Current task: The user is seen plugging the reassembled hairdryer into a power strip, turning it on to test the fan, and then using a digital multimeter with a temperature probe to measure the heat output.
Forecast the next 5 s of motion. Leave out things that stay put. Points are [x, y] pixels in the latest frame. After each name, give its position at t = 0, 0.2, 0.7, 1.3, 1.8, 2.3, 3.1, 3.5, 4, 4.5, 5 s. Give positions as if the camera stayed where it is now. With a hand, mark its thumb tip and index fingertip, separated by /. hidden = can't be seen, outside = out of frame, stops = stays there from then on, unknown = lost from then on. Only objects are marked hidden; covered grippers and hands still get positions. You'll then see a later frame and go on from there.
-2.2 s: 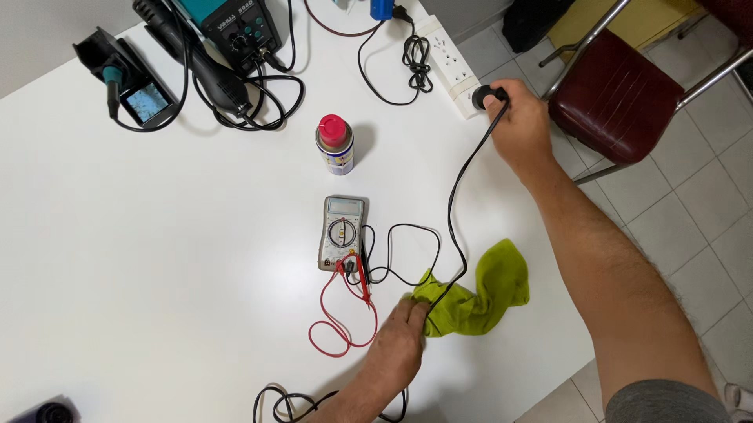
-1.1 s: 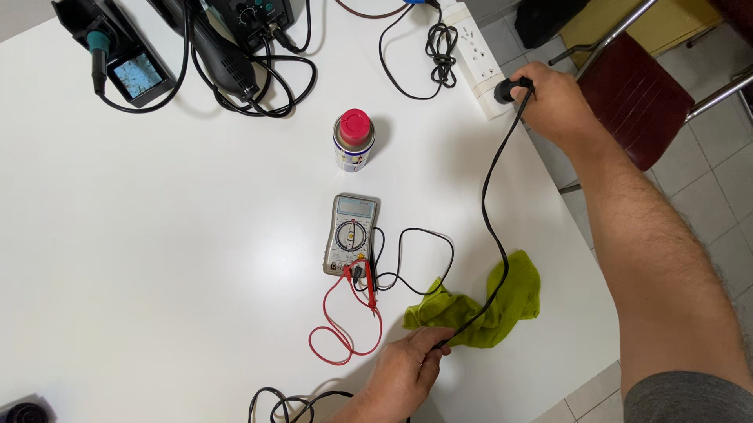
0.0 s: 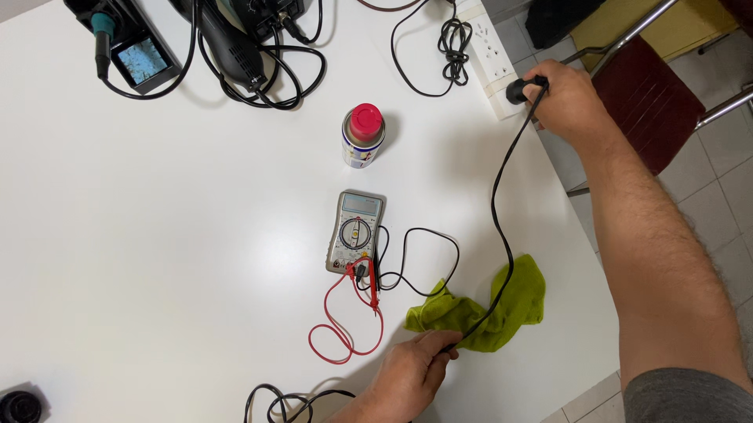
dark purple hair dryer: [18, 408] [18, 408] [18, 408] [18, 408] [16, 391] [67, 387] [124, 405] outside outside outside outside
black power plug with cord: [521, 89] [517, 92] [548, 84] hidden hidden hidden hidden hidden hidden hidden hidden
left hand: [444, 355]/[458, 336] [445, 359]/[460, 339] [389, 406]/[394, 368] outside outside outside outside outside outside outside outside
right hand: [530, 89]/[523, 83] [526, 90]/[521, 87] [535, 79]/[531, 85] [397, 315]/[394, 308] outside outside outside outside outside outside outside

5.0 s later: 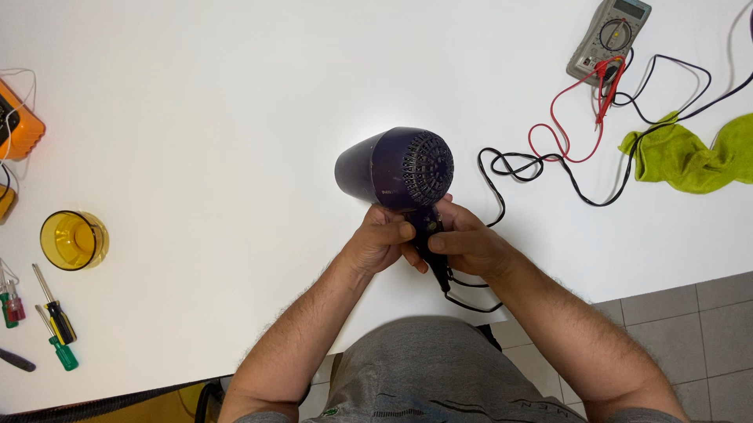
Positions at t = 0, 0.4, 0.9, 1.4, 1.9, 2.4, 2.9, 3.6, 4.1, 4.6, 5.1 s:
dark purple hair dryer: [402, 175] [402, 178] [395, 158] [393, 153] [391, 150] [389, 150] [418, 151] [455, 154] [450, 154] stops
left hand: [421, 233]/[431, 204] [419, 237]/[425, 185] [418, 212]/[424, 192] [413, 204]/[417, 209] [422, 202]/[427, 192] [414, 201]/[417, 192] [429, 204]/[427, 180] [339, 174]/[352, 159] [322, 171]/[336, 157] [220, 205]/[223, 125] [249, 209]/[256, 132]
right hand: [425, 248]/[403, 211] [424, 258]/[401, 207] [433, 195]/[401, 217] [429, 196]/[403, 216] [433, 188]/[411, 232] [437, 188]/[406, 224] [461, 198]/[415, 205] [491, 191]/[443, 205] [486, 190]/[440, 204] stops

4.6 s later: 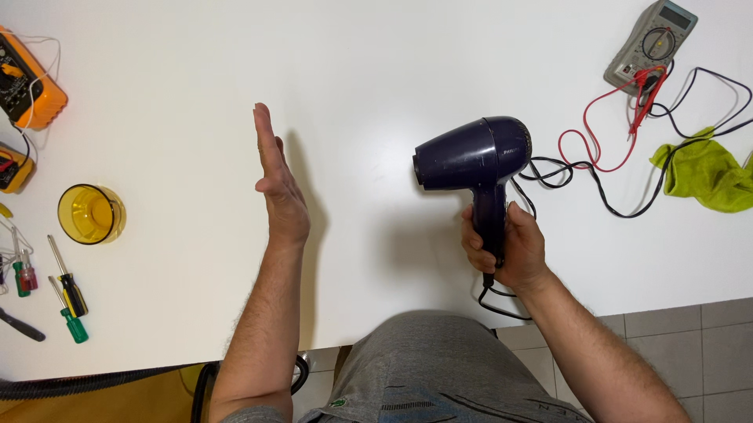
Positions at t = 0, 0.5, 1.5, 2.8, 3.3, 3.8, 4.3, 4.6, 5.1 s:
dark purple hair dryer: [479, 161] [479, 161] [478, 161] [460, 167] [444, 169] [438, 173] [430, 182] [423, 189] [410, 195]
left hand: [252, 193]/[257, 111] [279, 199]/[288, 121] [287, 196]/[297, 120] [281, 186]/[298, 117] [289, 191]/[308, 126] [297, 199]/[317, 135] [298, 195]/[330, 138] [406, 244]/[375, 151] [416, 237]/[394, 156]
right hand: [516, 202]/[464, 210] [516, 200]/[463, 211] [513, 194]/[463, 216] [495, 202]/[454, 227] [479, 213]/[451, 222] [472, 213]/[451, 230] [461, 218]/[447, 231] [452, 226]/[447, 227] [451, 221]/[429, 231]

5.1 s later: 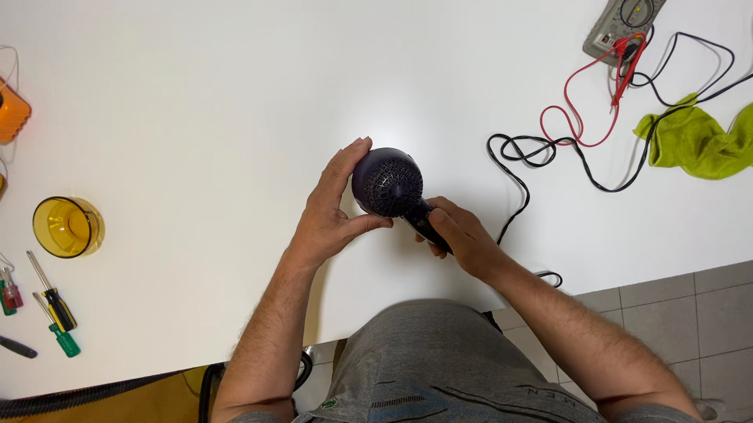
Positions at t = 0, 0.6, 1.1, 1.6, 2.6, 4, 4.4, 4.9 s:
dark purple hair dryer: [389, 184] [389, 187] [384, 182] [393, 184] [394, 178] [377, 180] [389, 175] [402, 155]
left hand: [398, 227]/[368, 146] [398, 230]/[367, 146] [393, 226]/[361, 143] [399, 227]/[368, 144] [400, 221]/[366, 142] [336, 142]/[359, 150] [338, 146]/[370, 143] [358, 284]/[378, 142]
right hand: [434, 208]/[413, 219] [429, 210]/[418, 229] [434, 215]/[408, 218] [436, 206]/[417, 222] [428, 212]/[424, 213] [418, 224]/[426, 197] [426, 212]/[417, 204] [430, 197]/[428, 186]

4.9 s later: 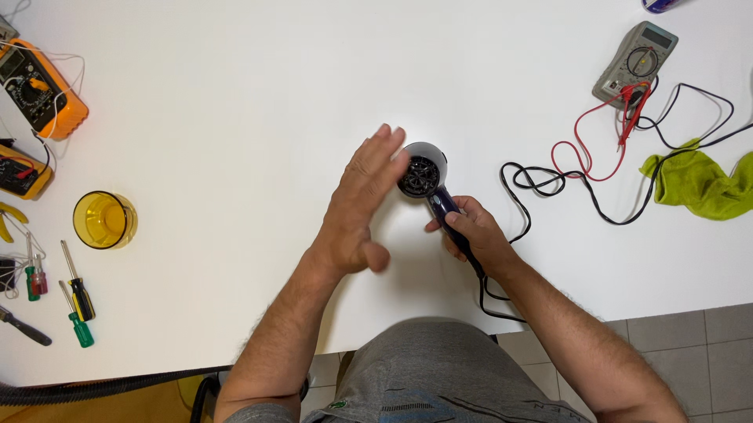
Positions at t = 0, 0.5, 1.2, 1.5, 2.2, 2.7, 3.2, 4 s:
dark purple hair dryer: [422, 174] [433, 172] [420, 167] [416, 169] [420, 166] [430, 164] stops
left hand: [386, 275]/[412, 153] [445, 267]/[457, 142] [388, 239]/[400, 132] [387, 249]/[400, 142] [378, 243]/[390, 146] [368, 252]/[387, 145] [354, 240]/[376, 147] [386, 219]/[387, 158]
right hand: [446, 214]/[445, 205] [446, 207]/[447, 203] [442, 211]/[450, 197] [441, 212]/[448, 198] [445, 211]/[447, 179] [451, 205]/[451, 185] [454, 201]/[453, 191] [452, 204]/[447, 189]

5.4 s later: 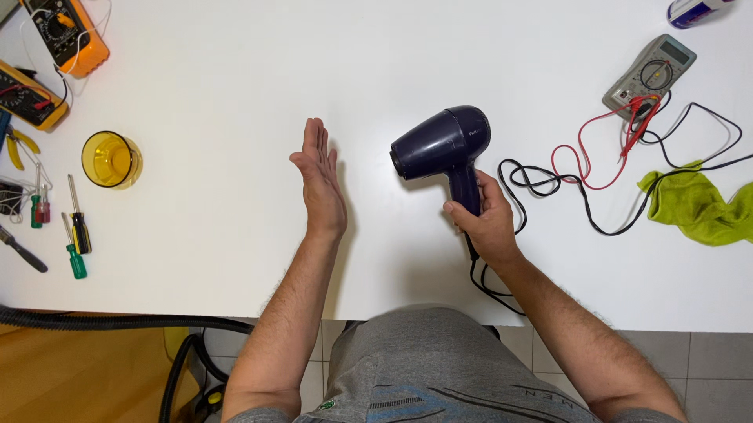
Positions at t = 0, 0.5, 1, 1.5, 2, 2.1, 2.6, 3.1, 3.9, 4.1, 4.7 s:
dark purple hair dryer: [448, 148] [438, 150] [412, 160] [382, 164] [365, 163] [364, 162] [357, 163] [351, 167] [322, 174] [319, 176] [316, 178]
left hand: [290, 158]/[311, 119] [286, 163]/[311, 130] [277, 159]/[306, 129] [346, 193]/[331, 152] [339, 192]/[319, 152] [339, 191]/[319, 152] [325, 193]/[315, 151] [325, 202]/[321, 150] [265, 176]/[309, 136] stops
right hand: [446, 203]/[466, 173] [437, 206]/[457, 178] [410, 215]/[435, 186] [390, 220]/[416, 198] [378, 214]/[402, 197] [377, 214]/[401, 198] [394, 206]/[363, 204] [380, 207]/[357, 208] [355, 220]/[352, 205] [351, 219]/[349, 208] [357, 222]/[344, 207]

